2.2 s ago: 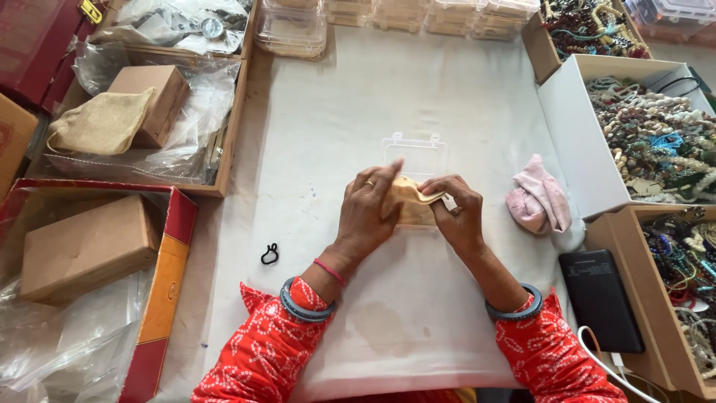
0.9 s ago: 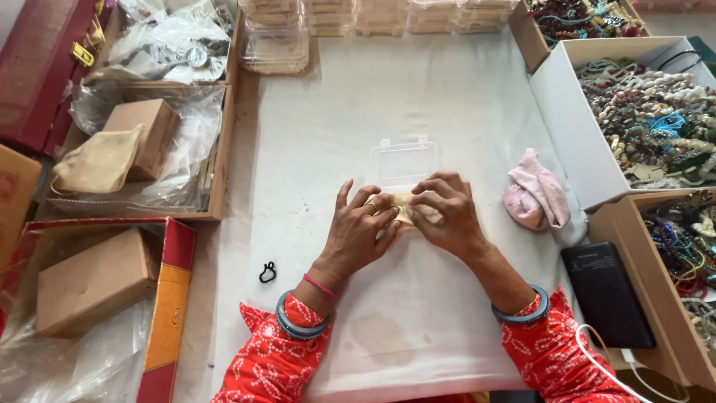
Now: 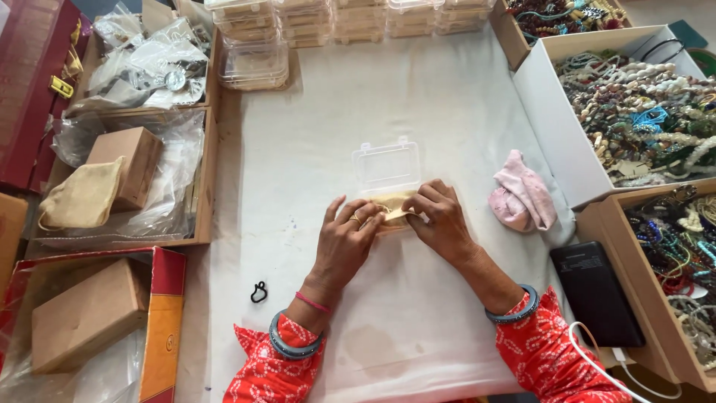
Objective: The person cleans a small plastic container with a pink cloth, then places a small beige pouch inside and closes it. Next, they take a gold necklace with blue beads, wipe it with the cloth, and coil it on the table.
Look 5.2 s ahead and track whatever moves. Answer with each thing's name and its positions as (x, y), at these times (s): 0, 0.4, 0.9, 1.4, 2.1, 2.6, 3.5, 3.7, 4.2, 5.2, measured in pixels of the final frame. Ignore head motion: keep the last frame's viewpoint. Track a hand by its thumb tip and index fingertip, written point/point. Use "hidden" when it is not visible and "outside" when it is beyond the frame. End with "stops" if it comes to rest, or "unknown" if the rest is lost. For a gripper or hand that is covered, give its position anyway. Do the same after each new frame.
small clear plastic container with hinged lid: (392, 206) (392, 206) (392, 206) (392, 206) (392, 212) (392, 214) (390, 212) (390, 212) (386, 213) (378, 223)
small beige drawstring pouch: (392, 209) (391, 213) (387, 210) (392, 209) (389, 213) (389, 213) (389, 213) (389, 213) (389, 213) (380, 222)
left hand: (375, 226)/(382, 213) (386, 238)/(383, 224) (387, 243)/(381, 224) (384, 238)/(382, 222) (376, 236)/(373, 228) (361, 237)/(367, 217) (377, 234)/(366, 221) (378, 234)/(368, 223) (372, 235)/(361, 213) (354, 219)/(340, 201)
right hand: (409, 215)/(409, 210) (399, 217)/(403, 206) (398, 212)/(393, 201) (424, 185)/(430, 164) (411, 189)/(412, 192) (404, 199)/(408, 198) (404, 199)/(408, 195) (405, 198)/(408, 194) (404, 199)/(416, 197) (392, 244)/(385, 202)

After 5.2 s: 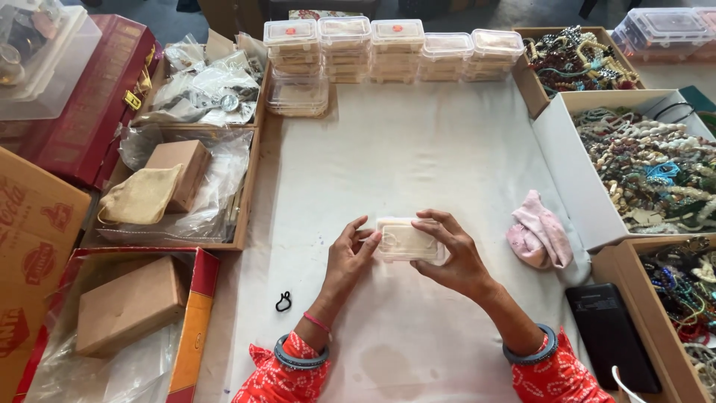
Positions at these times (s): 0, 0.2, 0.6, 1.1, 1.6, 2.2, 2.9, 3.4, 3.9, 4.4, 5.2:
small clear plastic container with hinged lid: (405, 240) (401, 240) (398, 225) (484, 61) (464, 35) (445, 35) (455, 31) hidden hidden hidden hidden
small beige drawstring pouch: (405, 240) (401, 240) (397, 226) (484, 63) (464, 37) (445, 36) (455, 32) hidden hidden hidden hidden
left hand: (378, 235)/(365, 217) (383, 240)/(377, 222) (380, 236)/(367, 214) (391, 248)/(390, 236) (389, 247)/(389, 240) (389, 245)/(390, 240) (397, 248)/(396, 237) (396, 252)/(398, 242) (393, 255)/(395, 242) stops
right hand: (414, 262)/(412, 221) (407, 264)/(411, 216) (426, 230)/(418, 224) (506, 70)/(510, 71) (484, 36)/(488, 36) (467, 42)/(470, 39) (402, 182)/(400, 174) (455, 286)/(447, 258) outside outside outside

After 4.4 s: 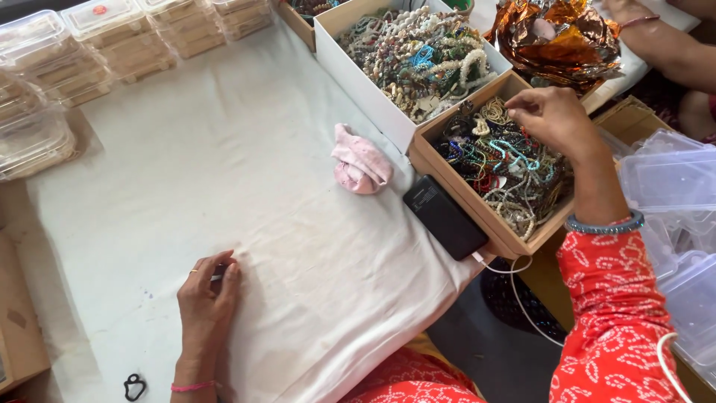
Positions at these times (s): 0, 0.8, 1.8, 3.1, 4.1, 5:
gold necklace with blue beads: (494, 112) (523, 87) (248, 224) (267, 218) (280, 211) (280, 211)
pink cloth: (360, 162) (360, 162) (360, 162) (304, 160) (299, 166) (299, 166)
left hand: (235, 266)/(232, 252) (234, 266)/(232, 252) (221, 259)/(213, 242) (277, 283)/(271, 257) (271, 245)/(274, 240) (270, 247)/(269, 239)
right hand: (509, 116)/(508, 107) (550, 65)/(555, 62) (274, 152)/(272, 137) (311, 176)/(301, 163) (301, 178)/(297, 167) (301, 179)/(297, 167)

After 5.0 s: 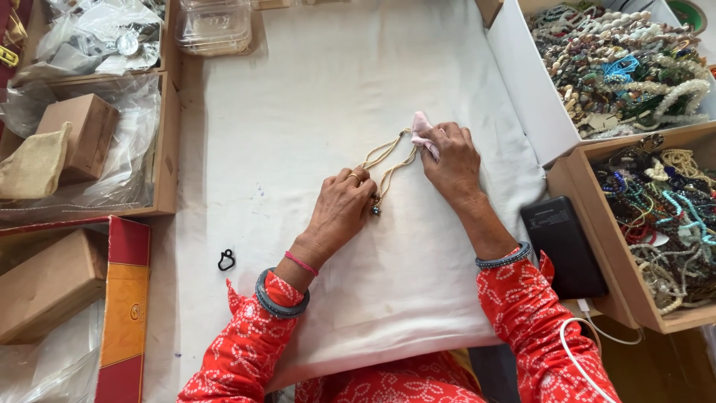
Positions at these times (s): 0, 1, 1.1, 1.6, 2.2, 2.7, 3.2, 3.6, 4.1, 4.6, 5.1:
gold necklace with blue beads: (390, 170) (387, 176) (387, 177) (377, 179) (372, 169) (361, 183) (375, 180) (372, 178) stops
pink cloth: (425, 134) (425, 135) (424, 134) (423, 133) (359, 186) (352, 163) (411, 133) (389, 146) (391, 166) (381, 153) (375, 157)
left hand: (368, 199)/(371, 192) (381, 216)/(391, 205) (368, 214)/(378, 198) (384, 252)/(386, 226) (368, 243)/(364, 214) (364, 241)/(363, 221) (345, 221)/(344, 216) (364, 239)/(363, 208) (360, 237)/(364, 214) (352, 234)/(358, 213) (366, 227)/(361, 190)
right hand: (420, 149)/(420, 135) (420, 148)/(421, 136) (420, 148)/(420, 136) (421, 149)/(420, 136) (369, 196)/(356, 182) (366, 187)/(342, 165) (415, 153)/(410, 137) (399, 166)/(387, 149) (402, 183)/(391, 172) (392, 169)/(378, 153) (393, 173)/(378, 152)

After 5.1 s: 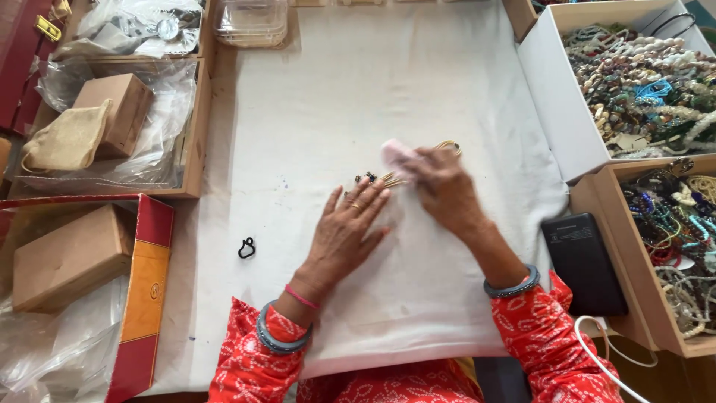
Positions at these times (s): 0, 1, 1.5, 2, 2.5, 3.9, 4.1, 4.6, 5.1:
gold necklace with blue beads: (397, 175) (402, 168) (404, 172) (411, 168) (430, 168) (402, 213) (412, 187) (416, 85) (395, 172)
pink cloth: (401, 160) (465, 131) (470, 179) (454, 149) (456, 153) (477, 146) (477, 145) (476, 146) (471, 145)
left hand: (387, 228)/(385, 191) (374, 233)/(378, 209) (359, 213)/(358, 186) (395, 201)/(384, 163) (426, 191)/(424, 154) (403, 261)/(418, 257) (419, 153)/(439, 147) (411, 35)/(434, 36) (410, 258)/(423, 237)
right hand: (417, 177)/(405, 156) (465, 152)/(459, 133) (480, 177)/(475, 169) (455, 164)/(448, 150) (455, 159)/(454, 151) (483, 143)/(483, 134) (481, 145)/(482, 134) (481, 148)/(479, 136) (476, 148)/(474, 135)

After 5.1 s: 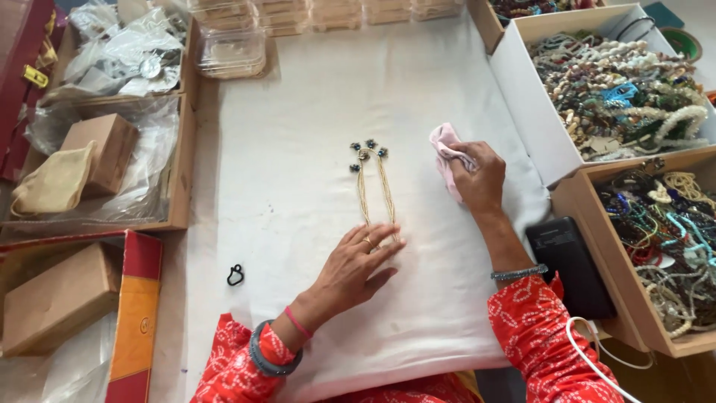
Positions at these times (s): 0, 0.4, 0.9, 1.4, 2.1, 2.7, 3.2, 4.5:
gold necklace with blue beads: (374, 186) (372, 213) (373, 210) (371, 212) (385, 208) (382, 210) (384, 210) (368, 220)
pink cloth: (449, 154) (430, 159) (394, 167) (356, 184) (405, 155) (433, 155) (424, 154) (361, 194)
left hand: (394, 270)/(406, 248) (388, 281)/(370, 282) (392, 282)/(394, 239) stops
right hand: (454, 156)/(450, 144) (436, 177)/(430, 160) (403, 182)/(392, 171) (378, 190)/(360, 182) (409, 172)/(401, 159) (448, 152)/(436, 141) (428, 167)/(422, 156) (379, 201)/(368, 192)

